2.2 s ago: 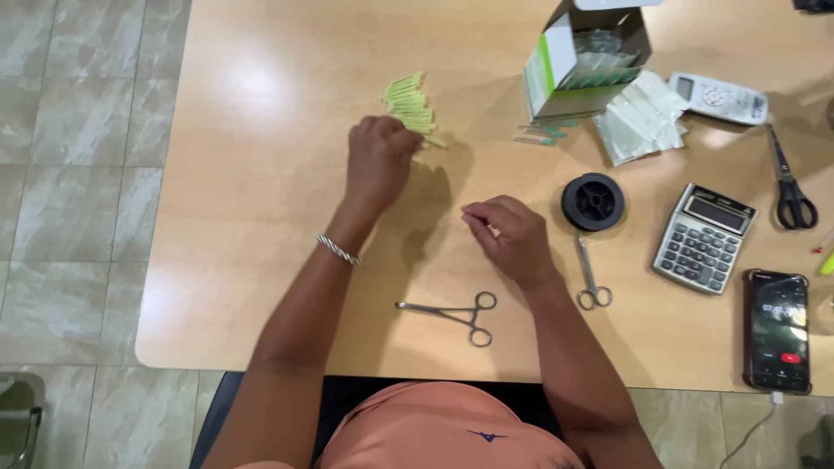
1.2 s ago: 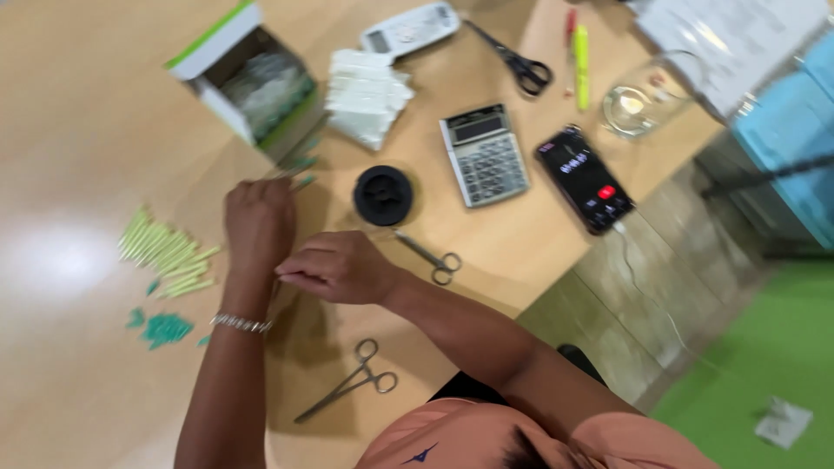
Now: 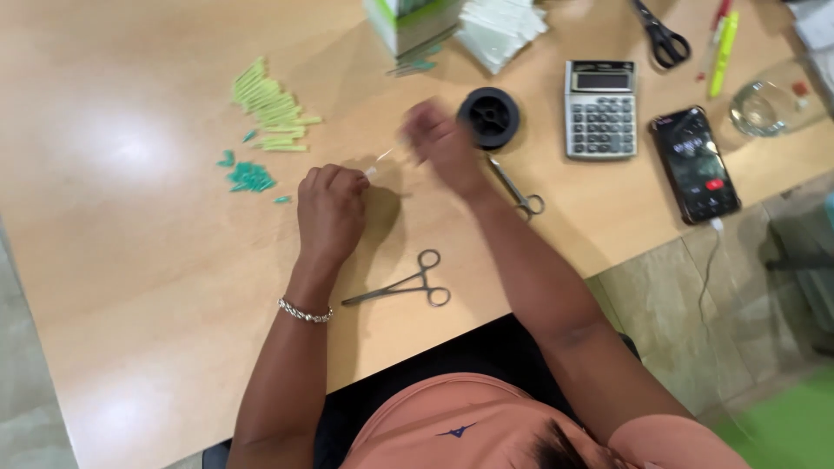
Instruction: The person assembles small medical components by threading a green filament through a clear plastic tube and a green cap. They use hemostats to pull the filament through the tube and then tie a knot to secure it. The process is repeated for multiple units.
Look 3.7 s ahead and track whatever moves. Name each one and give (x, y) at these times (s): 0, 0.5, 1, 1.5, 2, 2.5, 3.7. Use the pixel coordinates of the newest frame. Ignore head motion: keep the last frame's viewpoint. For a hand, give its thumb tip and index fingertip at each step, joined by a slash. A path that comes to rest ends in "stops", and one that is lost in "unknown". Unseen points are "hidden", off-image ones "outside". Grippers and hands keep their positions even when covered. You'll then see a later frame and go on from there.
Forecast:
black spool of green line: (490, 117) (490, 117) (479, 93) (520, 93) (492, 151) (547, 161) (563, 186)
needle with teal hub: (394, 151) (382, 168) (378, 184) stops
clear plastic needle cap: (371, 172) (344, 167) (344, 169) (339, 172) stops
length of green filament: hidden hidden hidden hidden hidden (422, 165) (344, 227)
left hand: (359, 184)/(361, 186) (329, 178)/(339, 157) (337, 177)/(341, 168) (442, 208)/(390, 131) (442, 197)/(441, 198) (361, 183)/(360, 169) (249, 150)/(215, 132)
right hand: (404, 125)/(408, 130) (392, 168)/(391, 165) (462, 125)/(473, 60) (559, 110)/(521, 59) (534, 158)/(485, 143) (570, 150)/(575, 144) (583, 167)/(577, 173)

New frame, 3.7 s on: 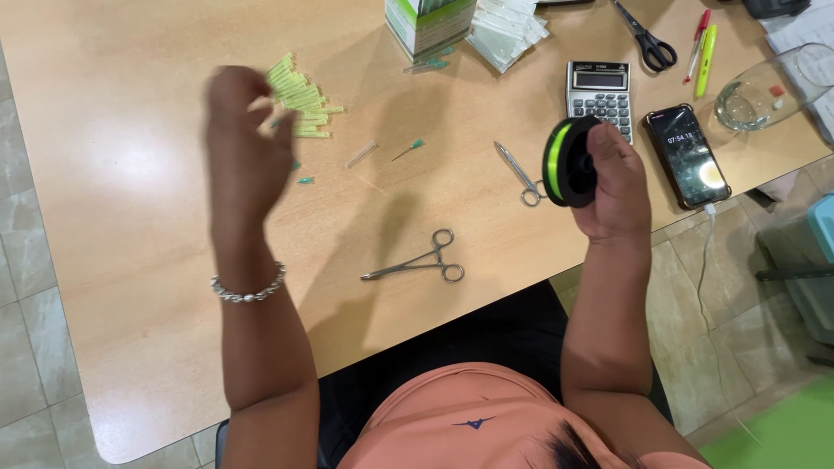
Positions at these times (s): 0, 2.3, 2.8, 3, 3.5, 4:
black spool of green line: (573, 162) (551, 132) (553, 133) (548, 133) (529, 136) (518, 93)
length of green filament: (378, 185) hidden (42, 236) hidden hidden hidden
right hand: (597, 130)/(590, 140) (545, 146)/(538, 141) (535, 146)/(542, 144) (529, 146)/(538, 147) (510, 151)/(526, 141) (504, 107)/(522, 94)

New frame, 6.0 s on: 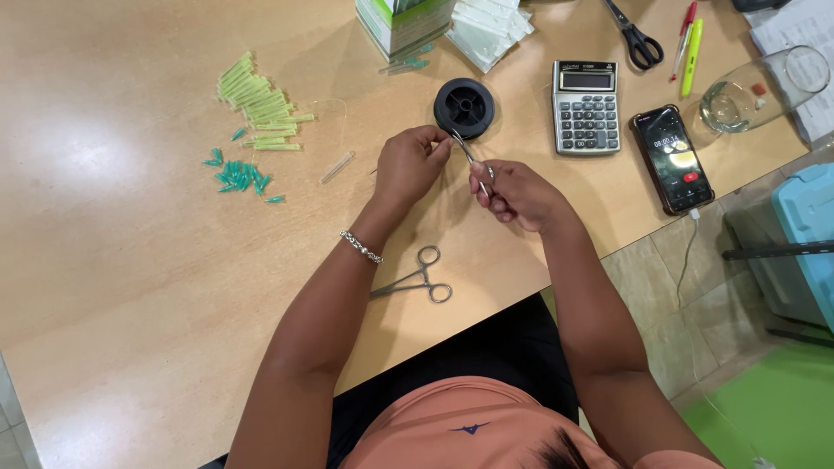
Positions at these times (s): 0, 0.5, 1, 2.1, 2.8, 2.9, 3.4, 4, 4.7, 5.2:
small steel scissors: (476, 165) (509, 173) hidden (511, 183) stops
needle with teal hub: hidden hidden hidden hidden (300, 176) (304, 180) (308, 183) (315, 184) stops
length of green filament: (450, 139) (460, 129) (421, 133) (400, 139) (355, 195) stops
left hand: (450, 144)/(451, 143) (456, 130)/(454, 124) (414, 139)/(423, 124) (380, 158)/(390, 141) (293, 181)/(293, 173) (293, 182)/(292, 173) (293, 184)/(294, 172) (301, 186)/(305, 174) stops
right hand: (471, 162)/(475, 189) (511, 204)/(512, 185) (407, 164)/(424, 129) (558, 56)/(558, 60) (358, 194)/(362, 189) (359, 193)/(363, 191) (360, 191)/(364, 189) stops

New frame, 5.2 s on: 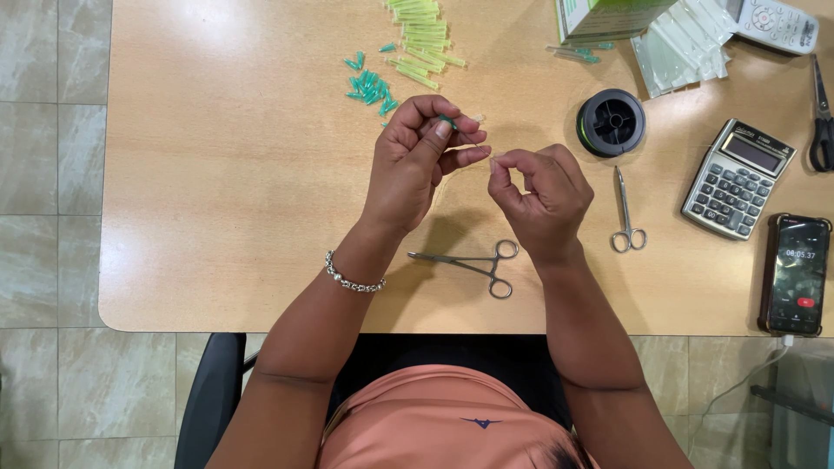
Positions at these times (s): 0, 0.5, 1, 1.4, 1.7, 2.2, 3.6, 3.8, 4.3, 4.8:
needle with teal hub: (453, 126) (455, 127) (455, 126) (455, 127) (454, 124) (448, 126) (428, 128) (438, 145) (461, 184) (458, 182)
length of green filament: (487, 155) (487, 156) (488, 155) (485, 152) (483, 148) (473, 143) (456, 162) (480, 148) (490, 150) (488, 156)
left hand: (444, 122)/(453, 112) (445, 122)/(453, 112) (445, 121)/(453, 113) (446, 122)/(454, 113) (445, 120)/(450, 106) (433, 112)/(441, 110) (421, 109)/(428, 104) (446, 122)/(452, 119) (487, 151)/(484, 144) (485, 152)/(483, 145)
right hand: (499, 156)/(501, 158) (499, 157)/(501, 158) (500, 156)/(500, 158) (493, 155)/(496, 153) (485, 156)/(493, 140) (492, 160)/(501, 153) (485, 205)/(482, 199) (496, 158)/(509, 152) (488, 162)/(497, 159) (482, 170)/(503, 149)

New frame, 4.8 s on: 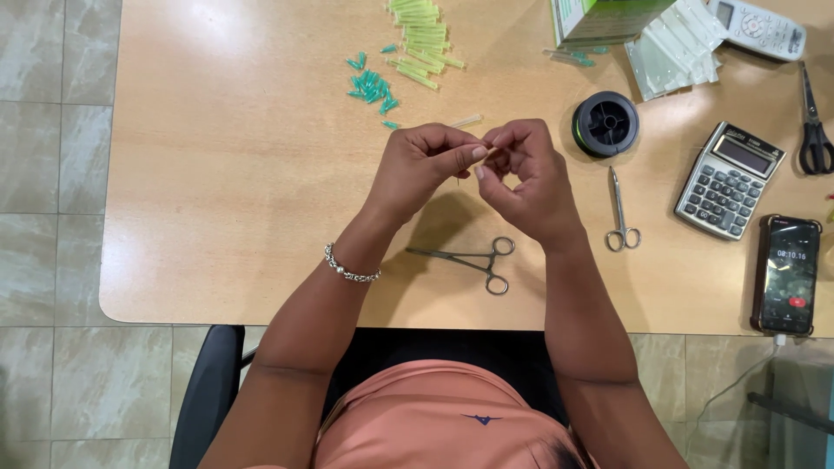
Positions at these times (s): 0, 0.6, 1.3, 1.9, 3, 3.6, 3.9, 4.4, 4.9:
needle with teal hub: (457, 179) (450, 151) (441, 116) (447, 121) (432, 111) (440, 118) (442, 118) (465, 140) (486, 160)
length of green filament: (487, 154) (490, 138) (482, 155) (488, 162) (472, 154) (468, 150) (473, 161) (491, 162) (499, 210)
left hand: (484, 149)/(482, 143) (459, 132)/(467, 108) (444, 118)/(434, 102) (452, 123)/(441, 107) (438, 113)/(424, 95) (442, 116)/(428, 91) (444, 118)/(428, 91) (492, 173)/(489, 128) (489, 163)/(480, 147)
right hand: (481, 167)/(501, 147) (503, 142)/(506, 140) (501, 158)/(502, 162) (504, 160)/(504, 167) (480, 156)/(487, 157) (476, 167)/(504, 133) (478, 166)/(499, 144) (491, 156)/(495, 146) (710, 95)/(699, 98)

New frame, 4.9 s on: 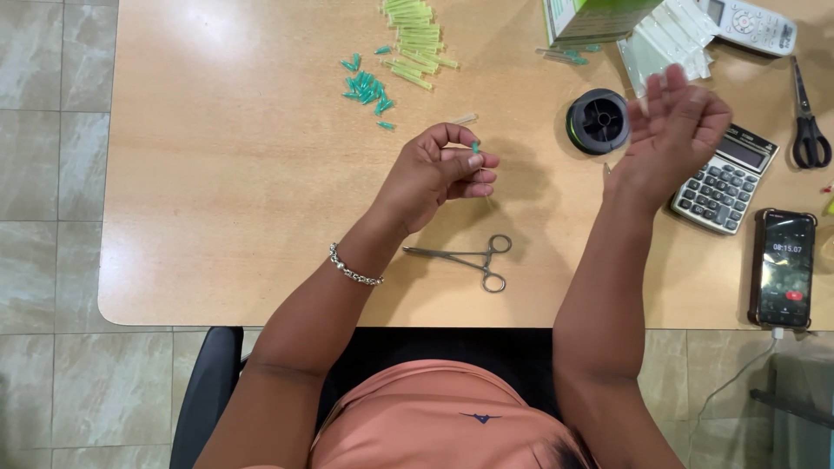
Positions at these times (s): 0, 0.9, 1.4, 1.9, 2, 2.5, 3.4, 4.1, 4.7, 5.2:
steel hemostat: (463, 257) (463, 257) (463, 257) (463, 257) (463, 257) (463, 257) (463, 257) (458, 259) (468, 195) (458, 156)
needle with teal hub: (477, 159) (484, 166) (484, 167) (482, 166) (483, 166) (484, 167) (452, 132) (447, 114) (443, 106) (451, 114)
length of green filament: (491, 208) (487, 215) (491, 220) (485, 208) (486, 208) (498, 147) (466, 165) hidden hidden hidden
left hand: (480, 161)/(471, 145) (484, 167)/(480, 152) (485, 168)/(482, 154) (485, 167)/(480, 154) (485, 168)/(481, 154) (487, 169)/(483, 154) (453, 132)/(447, 123) (432, 114)/(416, 110) (427, 109)/(415, 105) (439, 113)/(429, 111)
right hand: (696, 90)/(685, 93) (609, 82)/(606, 83) (529, 110)/(532, 103) (510, 121)/(507, 126) (502, 125)/(499, 125) (496, 132)/(497, 134) (488, 218)/(488, 187) (498, 281)/(481, 240) (441, 259)/(449, 218) (437, 209)/(445, 194)

